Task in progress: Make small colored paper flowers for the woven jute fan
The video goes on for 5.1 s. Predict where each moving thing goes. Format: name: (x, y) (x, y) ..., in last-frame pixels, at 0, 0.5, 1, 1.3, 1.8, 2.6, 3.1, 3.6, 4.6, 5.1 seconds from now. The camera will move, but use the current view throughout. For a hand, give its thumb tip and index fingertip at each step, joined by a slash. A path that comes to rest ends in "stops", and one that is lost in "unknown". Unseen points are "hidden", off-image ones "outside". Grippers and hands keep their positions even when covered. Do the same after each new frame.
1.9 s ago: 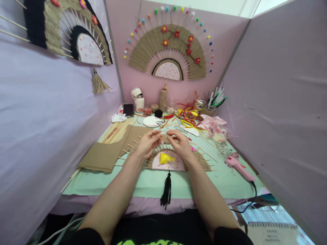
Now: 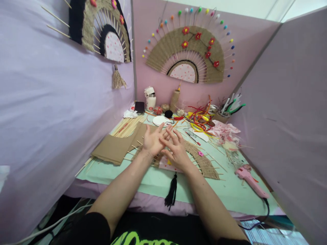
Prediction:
small yellow clay ball: hidden hidden hidden hidden (163, 139) (186, 141) hidden hidden hidden hidden
right hand: (162, 149)/(160, 137) (163, 147)/(161, 137) (162, 150)/(159, 140) (162, 150)/(161, 138) (162, 150)/(162, 138) (189, 142)/(185, 140) (204, 151)/(201, 150) (205, 153)/(199, 150) (207, 156)/(200, 153) (209, 157)/(201, 151)

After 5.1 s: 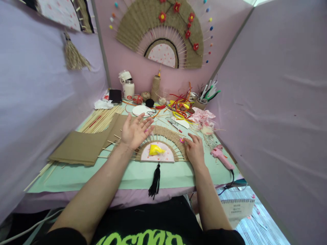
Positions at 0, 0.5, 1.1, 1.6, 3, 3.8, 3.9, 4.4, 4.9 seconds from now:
yellow clay packet: (155, 150) (155, 150) (155, 150) (155, 150) (155, 150) (155, 150) (155, 150) (156, 153) (141, 119)
left hand: (130, 113)/(145, 113) (131, 113)/(145, 113) (132, 113)/(145, 113) (133, 114)/(145, 114) (134, 116)/(143, 115) (134, 116)/(143, 116) (135, 116)/(143, 116) (163, 147)/(164, 137) (147, 122)/(148, 115)
right hand: (189, 143)/(182, 139) (187, 143)/(181, 140) (187, 143)/(181, 140) (188, 143)/(182, 139) (203, 134)/(205, 122) (186, 144)/(184, 135) (187, 144)/(185, 134) (167, 123)/(163, 121) (167, 128)/(162, 126)

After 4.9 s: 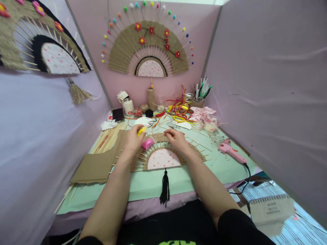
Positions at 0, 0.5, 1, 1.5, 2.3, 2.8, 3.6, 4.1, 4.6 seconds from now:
yellow clay packet: (142, 131) (135, 134) (129, 137) stops
pink clay packet: (148, 144) (148, 144) (150, 141) (141, 132) (144, 134) (141, 134) (138, 135) stops
left hand: (147, 132)/(147, 127) (137, 134)/(136, 128) (152, 146)/(150, 140) (145, 134)/(145, 130) (145, 135)/(147, 131) (141, 137)/(143, 131) (138, 140)/(140, 137) stops
right hand: (167, 134)/(163, 134) (157, 145)/(153, 141) (159, 141)/(156, 139) (150, 128)/(148, 126) (154, 132)/(150, 133) (168, 111)/(168, 112) (177, 106)/(178, 105) (176, 105)/(177, 105) (175, 103)/(179, 102)

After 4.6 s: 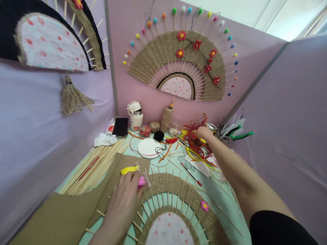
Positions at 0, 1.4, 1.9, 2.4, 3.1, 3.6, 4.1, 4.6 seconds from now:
pink clay packet: (142, 181) hidden hidden hidden (130, 207) stops
red clay packet: hidden (162, 196) (155, 188) (157, 189) (163, 190) (165, 193) (165, 202) (164, 201)
left hand: (142, 185)/(143, 175) (162, 197)/(156, 191) (161, 190)/(159, 188) (162, 189)/(161, 189) (162, 192)/(163, 197) (165, 201)/(168, 179) (167, 202)/(171, 188) (165, 196)/(168, 183)
right hand: (193, 131)/(198, 131) (162, 198)/(166, 189) (159, 198)/(160, 198) (163, 192)/(160, 194) (168, 190)/(168, 197) (174, 193)/(174, 199) (175, 198)/(177, 201) (170, 201)/(166, 195)

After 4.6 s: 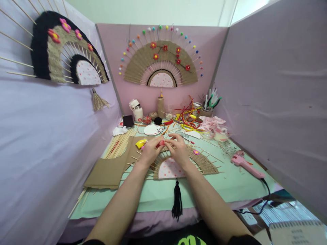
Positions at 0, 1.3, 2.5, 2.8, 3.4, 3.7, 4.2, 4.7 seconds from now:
red clay packet: (162, 144) (164, 146) (160, 154) stops
left hand: (164, 144)/(165, 138) (164, 145)/(166, 141) (167, 140)/(166, 147) (166, 140)/(168, 143) (164, 139)/(165, 146) (164, 138)/(166, 142) (167, 143)/(169, 145) (159, 136)/(159, 142)

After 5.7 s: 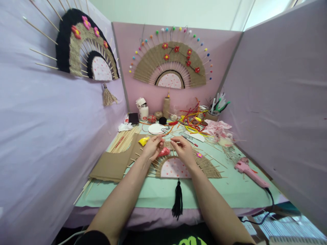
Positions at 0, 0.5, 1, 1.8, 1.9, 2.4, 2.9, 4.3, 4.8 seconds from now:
small red clay piece: (163, 137) (164, 137) (165, 144) (167, 143) (168, 143) (170, 144) (164, 140) hidden (163, 139)
left hand: (163, 136)/(164, 135) (161, 140)/(163, 132) (160, 136)/(168, 137) (169, 141)/(166, 141) (169, 141)/(166, 141) (174, 146)/(169, 144) (161, 141)/(163, 139) (171, 152)/(168, 146) (163, 135)/(167, 131)
right hand: (172, 141)/(170, 141) (170, 143)/(168, 141) (166, 146)/(164, 144) (169, 144)/(167, 144) (169, 145)/(168, 145) (171, 148)/(171, 148) (176, 143)/(176, 144) (174, 145)/(176, 147) (175, 140)/(174, 141)

